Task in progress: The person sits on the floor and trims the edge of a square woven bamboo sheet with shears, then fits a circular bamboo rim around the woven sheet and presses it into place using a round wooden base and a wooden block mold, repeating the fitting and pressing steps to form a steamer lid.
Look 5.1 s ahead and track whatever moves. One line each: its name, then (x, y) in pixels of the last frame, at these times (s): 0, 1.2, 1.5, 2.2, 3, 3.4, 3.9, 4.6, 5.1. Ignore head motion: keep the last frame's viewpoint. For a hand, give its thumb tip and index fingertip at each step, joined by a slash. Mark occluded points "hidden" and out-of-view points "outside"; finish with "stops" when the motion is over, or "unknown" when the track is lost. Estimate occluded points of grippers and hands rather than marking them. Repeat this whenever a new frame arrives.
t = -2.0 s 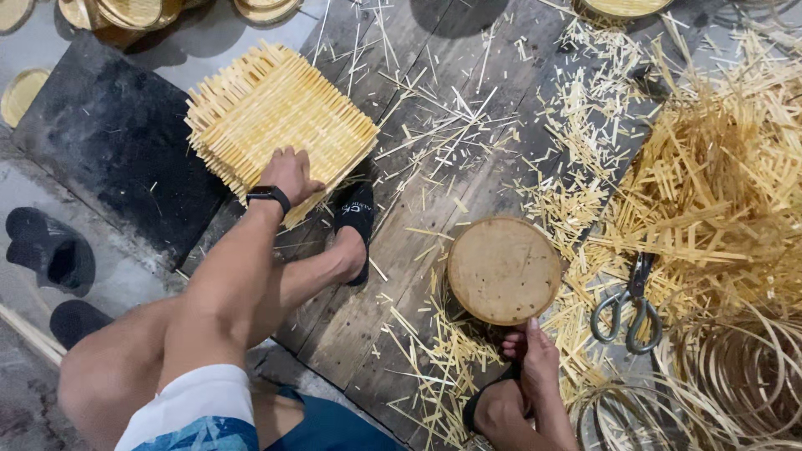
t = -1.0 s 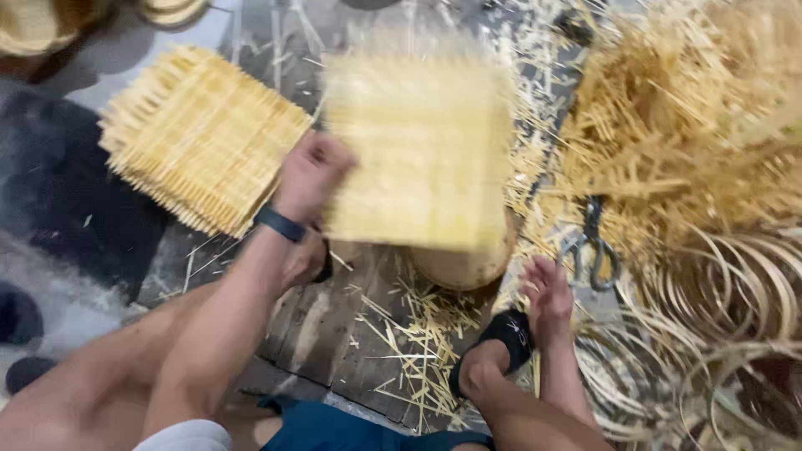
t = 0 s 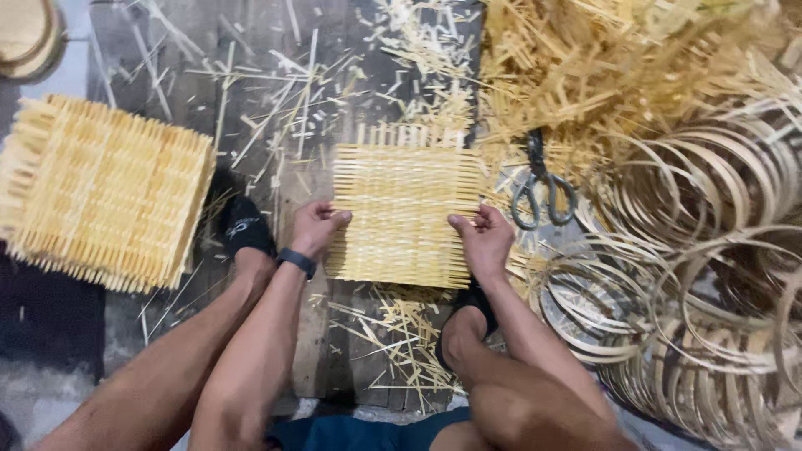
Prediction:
thin bamboo rim ring: hidden hidden (523, 351) (459, 307) (442, 205) (410, 179) (411, 207) (413, 210) (418, 208)
left hand: (349, 211)/(342, 204) (502, 179)/(523, 154) (485, 234)/(514, 209) (390, 182)/(400, 235) (348, 137)/(352, 169) (313, 143)/(332, 144) (353, 203)/(346, 197) (359, 210)/(348, 206) (363, 207)/(357, 202)
right hand: (453, 218)/(464, 209) (762, 184)/outside (530, 251)/(558, 228) (458, 209)/(486, 176) (573, 153)/(552, 199) (510, 178)/(507, 166) (468, 198)/(474, 185) (470, 200)/(477, 193) (473, 200)/(479, 195)

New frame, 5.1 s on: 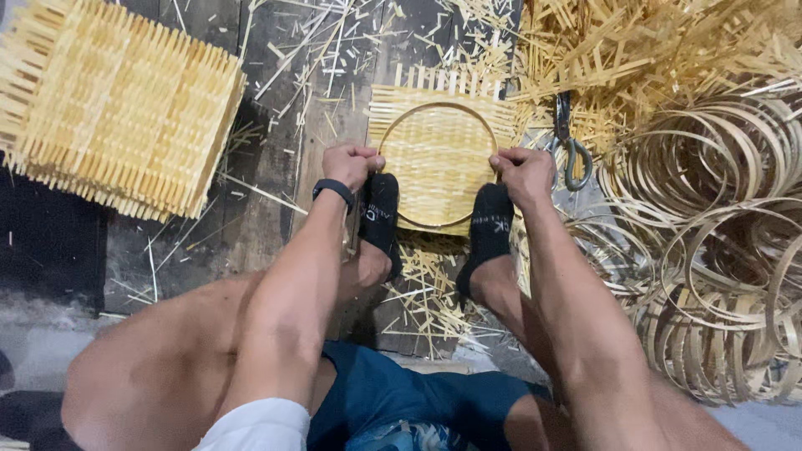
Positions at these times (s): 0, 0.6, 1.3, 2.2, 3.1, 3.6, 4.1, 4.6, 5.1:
woven bamboo sheet: (439, 158) (439, 158) (449, 157) (438, 179) (440, 167) (418, 183) (434, 187) (436, 179) (448, 179)
round wooden mold with block handle: hidden hidden hidden hidden (440, 160) (414, 183) (430, 186) (433, 180) (442, 178)
metal shears: (565, 142) (565, 142) (565, 142) (565, 142) (565, 142) (545, 167) (518, 209) (503, 199) (493, 173)
thin bamboo rim ring: (439, 165) (439, 172) (447, 170) (438, 182) (436, 170) (412, 186) (427, 187) (430, 179) (442, 179)
left hand: (383, 160)/(376, 154) (380, 167)/(373, 162) (448, 114)/(448, 101) (441, 116)/(435, 127) (427, 185)/(436, 175) (444, 202)/(427, 153) (442, 222)/(455, 156) (455, 201)/(429, 133) (450, 211)/(458, 144)
right hand: (494, 161)/(499, 157) (497, 169)/(501, 161) (416, 224)/(415, 172) (463, 121)/(462, 120) (567, 174)/(569, 172) (533, 193)/(553, 175) (505, 225)/(524, 227) (500, 223)/(525, 206) (516, 194)/(525, 184)

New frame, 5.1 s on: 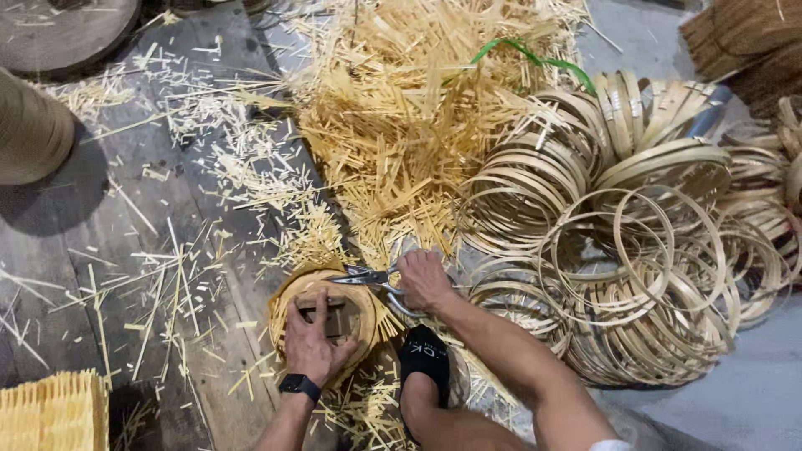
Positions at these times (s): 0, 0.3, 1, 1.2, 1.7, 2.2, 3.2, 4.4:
left hand: (355, 339)/(322, 286) (349, 346)/(326, 282) (328, 352)/(338, 299) (329, 365)/(347, 305) (349, 348)/(343, 299) (351, 339)/(296, 298) (345, 364)/(321, 289) (348, 346)/(320, 287)
right hand: (409, 281)/(412, 268) (412, 283)/(411, 269) (398, 283)/(405, 265) (404, 279)/(404, 270) (391, 284)/(402, 269) (396, 288)/(399, 271) (398, 278)/(397, 270) (394, 273)/(395, 268)

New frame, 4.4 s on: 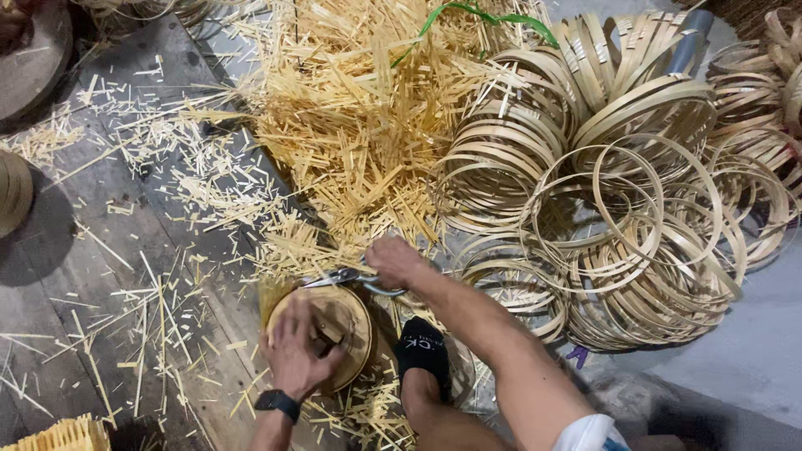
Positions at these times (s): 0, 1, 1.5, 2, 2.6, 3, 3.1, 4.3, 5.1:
woven bamboo sheet: (318, 336) (322, 318) (321, 320) (320, 316) (328, 312) (325, 319) (324, 325) (329, 333) (342, 337)
round wooden mold with block handle: (320, 336) (323, 318) (322, 320) (320, 316) (328, 312) (325, 319) (324, 325) (329, 333) (342, 338)
metal shears: (351, 276) (361, 265) (355, 264) (392, 211) (383, 213) (410, 239) (427, 265) (375, 249) (394, 228)
thin bamboo rim ring: (318, 336) (322, 318) (321, 320) (320, 316) (328, 312) (325, 319) (324, 325) (329, 333) (342, 337)
left hand: (343, 346)/(305, 291) (353, 333)/(303, 299) (343, 352)/(318, 288) (330, 303)/(269, 306) (306, 287)/(268, 279) (356, 336)/(319, 287) (355, 349)/(327, 291) (363, 353)/(332, 294) (328, 281)/(322, 284)
right hand: (381, 264)/(382, 259) (392, 268)/(390, 243) (389, 265)/(389, 241) (407, 237)/(425, 210) (398, 248)/(405, 226) (418, 271)/(425, 264) (419, 285)/(439, 271) (393, 252)/(400, 239) (359, 294)/(370, 293)

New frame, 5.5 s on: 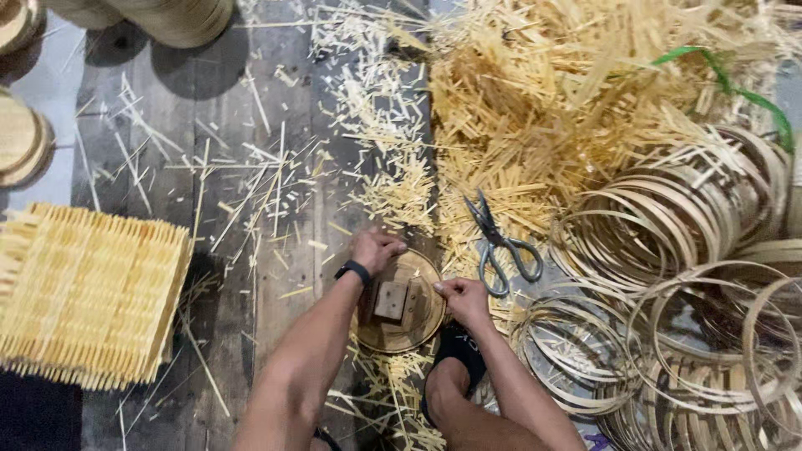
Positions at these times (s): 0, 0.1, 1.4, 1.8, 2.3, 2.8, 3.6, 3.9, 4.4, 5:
woven bamboo sheet: (393, 299) (395, 299) (401, 286) (400, 285) (373, 269) (364, 278) (334, 271) (338, 215) (300, 41) (300, 41)
round wooden mold with block handle: (392, 299) (394, 299) (405, 285) (404, 285) (387, 275) (416, 281) (501, 291) (504, 302) (441, 286) (375, 259)
thin bamboo rim ring: (393, 299) (395, 299) (401, 286) (400, 285) (373, 269) (364, 278) (334, 271) (338, 215) (300, 41) (300, 41)
woven bamboo sheet: (88, 292) (88, 292) (88, 292) (88, 292) (88, 292) (88, 292) (88, 292) (88, 292) (88, 292) (65, 272)
left hand: (407, 244)/(400, 239) (407, 243)/(400, 240) (374, 310)/(380, 310) (386, 328)/(393, 325) (340, 274)/(342, 254) (310, 256)/(323, 263) (297, 296)/(300, 286) (307, 244)/(312, 243) (393, 242)/(410, 251) (178, 274)/(150, 278)
right hand: (435, 283)/(437, 286) (436, 283)/(440, 287) (439, 307)/(443, 314) (438, 313)/(438, 318) (384, 306)/(397, 241) (425, 285)/(426, 248) (522, 305)/(519, 272) (524, 316)/(523, 281) (482, 271)/(456, 265) (448, 288)/(438, 291)

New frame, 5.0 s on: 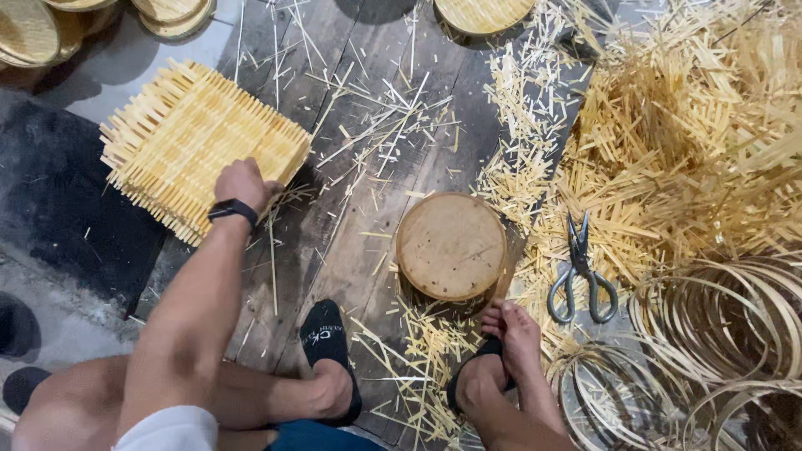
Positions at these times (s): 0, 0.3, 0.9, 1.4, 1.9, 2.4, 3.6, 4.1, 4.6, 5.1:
woven bamboo sheet: (211, 148) (253, 116) (457, 245) (422, 249) (462, 249) stops
thin bamboo rim ring: hidden hidden hidden outside outside outside (489, 222) (462, 250) stops
left hand: (279, 186)/(255, 179) (284, 167)/(285, 146) (409, 236)/(405, 233) (383, 241)/(370, 220) (583, 364)/(604, 328) (499, 301)/(508, 352) (393, 179)/(415, 196) (411, 229)/(407, 224) stops
right hand: (508, 304)/(496, 302) (525, 297)/(510, 295) (500, 278)/(504, 278) (774, 449)/outside (729, 443)/outside (514, 409)/(550, 401) (584, 263)/(567, 248) (519, 264)/(530, 249) (513, 267)/(522, 260) (516, 266)/(523, 259)

